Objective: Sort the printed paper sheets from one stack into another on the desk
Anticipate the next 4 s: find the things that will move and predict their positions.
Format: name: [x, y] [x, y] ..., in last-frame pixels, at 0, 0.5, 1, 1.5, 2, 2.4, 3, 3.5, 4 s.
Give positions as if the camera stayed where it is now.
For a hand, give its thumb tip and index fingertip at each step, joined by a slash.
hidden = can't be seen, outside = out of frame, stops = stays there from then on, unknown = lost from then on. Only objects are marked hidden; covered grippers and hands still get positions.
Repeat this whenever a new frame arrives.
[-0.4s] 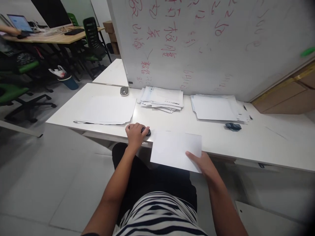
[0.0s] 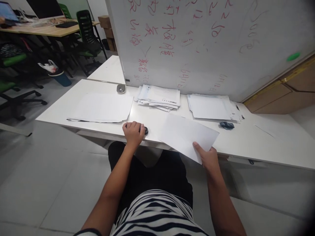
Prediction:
white paper sheets: [188, 137] [162, 92] [159, 95] stops
white sheets with black logo: [209, 107] [209, 107] [209, 107] [212, 105] [212, 106] [208, 105] [197, 110] [183, 133] [183, 126]
left hand: [142, 126]/[142, 128] [141, 125]/[141, 128] [140, 126]/[141, 129] [141, 126]/[141, 128] [141, 125]/[141, 128] [141, 125]/[141, 128] [142, 124]/[142, 124] [159, 132]/[162, 125] [156, 127]/[157, 124]
right hand: [194, 143]/[197, 142] [169, 95]/[180, 87] [192, 113]/[199, 104] [204, 117]/[202, 112] [206, 115]/[204, 111] [198, 117]/[196, 111] [212, 117]/[205, 116] [191, 125]/[186, 118] [204, 143]/[204, 127]

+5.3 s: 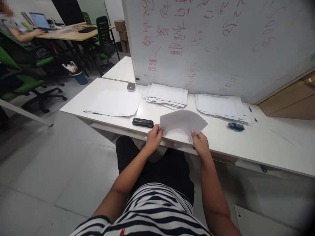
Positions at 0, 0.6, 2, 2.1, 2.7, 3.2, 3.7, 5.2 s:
white sheets with black logo: [183, 122] [185, 129] [167, 138] [166, 138] [166, 138] [166, 138] [166, 137] [167, 92]
left hand: [163, 129]/[163, 129] [150, 123]/[150, 116] [146, 119]/[147, 122] [147, 120]/[146, 122] [148, 120]/[146, 123] [149, 121]/[147, 122] [147, 120]/[146, 122] [144, 121]/[145, 123]
right hand: [191, 131]/[189, 133] [194, 142]/[192, 142] [179, 144]/[178, 146] [179, 144]/[177, 147] [178, 144]/[177, 148] [178, 145]/[176, 148] [179, 144]/[176, 146] [185, 97]/[191, 91]

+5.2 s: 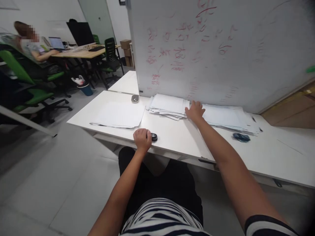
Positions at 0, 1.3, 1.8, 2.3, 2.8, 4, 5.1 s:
printed forms with red stamp: hidden [222, 112] [213, 110] [210, 107] [185, 129] [179, 131] [190, 136]
left hand: [149, 132]/[149, 134] [148, 132]/[149, 133] [148, 132]/[149, 133] [149, 131]/[149, 132] [159, 138]/[159, 136] [156, 134]/[152, 143] [173, 137]/[172, 133]
right hand: [187, 108]/[193, 102] [216, 118]/[216, 115] [217, 117]/[215, 118] [214, 115]/[212, 116] [204, 141]/[200, 135] [204, 142]/[201, 142] [202, 141]/[202, 137]

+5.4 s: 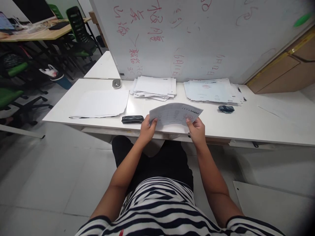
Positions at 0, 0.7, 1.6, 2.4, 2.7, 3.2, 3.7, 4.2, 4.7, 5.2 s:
printed forms with red stamp: [175, 115] [168, 130] [160, 130] [160, 131] [178, 122] [181, 121] [167, 101] [153, 87] stops
left hand: [156, 119]/[156, 116] [138, 114]/[135, 118] [139, 115]/[138, 119] [136, 113]/[136, 119] [136, 113]/[135, 119] [136, 113]/[136, 119] [137, 114]/[136, 119] [137, 114]/[136, 120] [134, 114]/[135, 118] [134, 113]/[135, 117]
right hand: [188, 119]/[188, 116] [183, 131]/[182, 127] [173, 130]/[173, 127] [174, 130]/[172, 128] [192, 125]/[192, 121] [195, 126]/[194, 122] [183, 105]/[181, 101] [163, 91]/[167, 83] [195, 99]/[201, 90] [193, 102]/[199, 94]

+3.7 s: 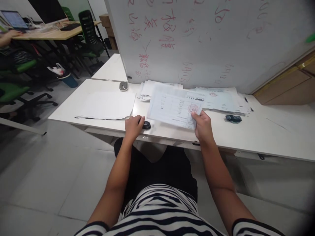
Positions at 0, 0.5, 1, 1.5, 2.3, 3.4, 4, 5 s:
printed forms with red stamp: [175, 108] [160, 91] stops
thin sheets with dense text: hidden hidden hidden hidden [221, 98] [203, 91] [180, 122] [181, 125]
left hand: [144, 118]/[142, 123] [143, 119]/[142, 124] [141, 118]/[141, 122] [141, 117]/[141, 121] [140, 117]/[140, 121] [141, 117]/[141, 122] [154, 137]/[162, 132] [162, 128]/[160, 122]
right hand: [192, 113]/[190, 109] [171, 96]/[174, 88] [202, 106]/[209, 98] [200, 109]/[206, 102] [207, 106]/[206, 103] [210, 102]/[205, 104] [197, 130]/[190, 131] [192, 129]/[197, 121]

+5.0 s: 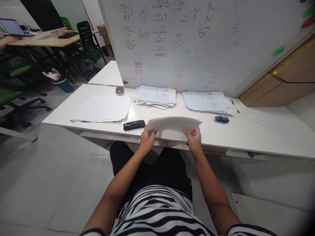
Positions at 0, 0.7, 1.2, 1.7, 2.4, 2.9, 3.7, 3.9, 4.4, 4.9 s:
thin sheets with dense text: [174, 125] [173, 124] [178, 113] [182, 111] [177, 127] [177, 129] [159, 136] [160, 137] [161, 135] [184, 125]
right hand: [184, 128]/[188, 121] [183, 127]/[185, 124] [186, 126]/[191, 119] [190, 127]/[193, 121] [184, 133]/[184, 131] [187, 136]/[187, 132] [170, 136]/[170, 135] [171, 136]/[170, 134] [174, 135]/[172, 134] [197, 129]/[196, 127]

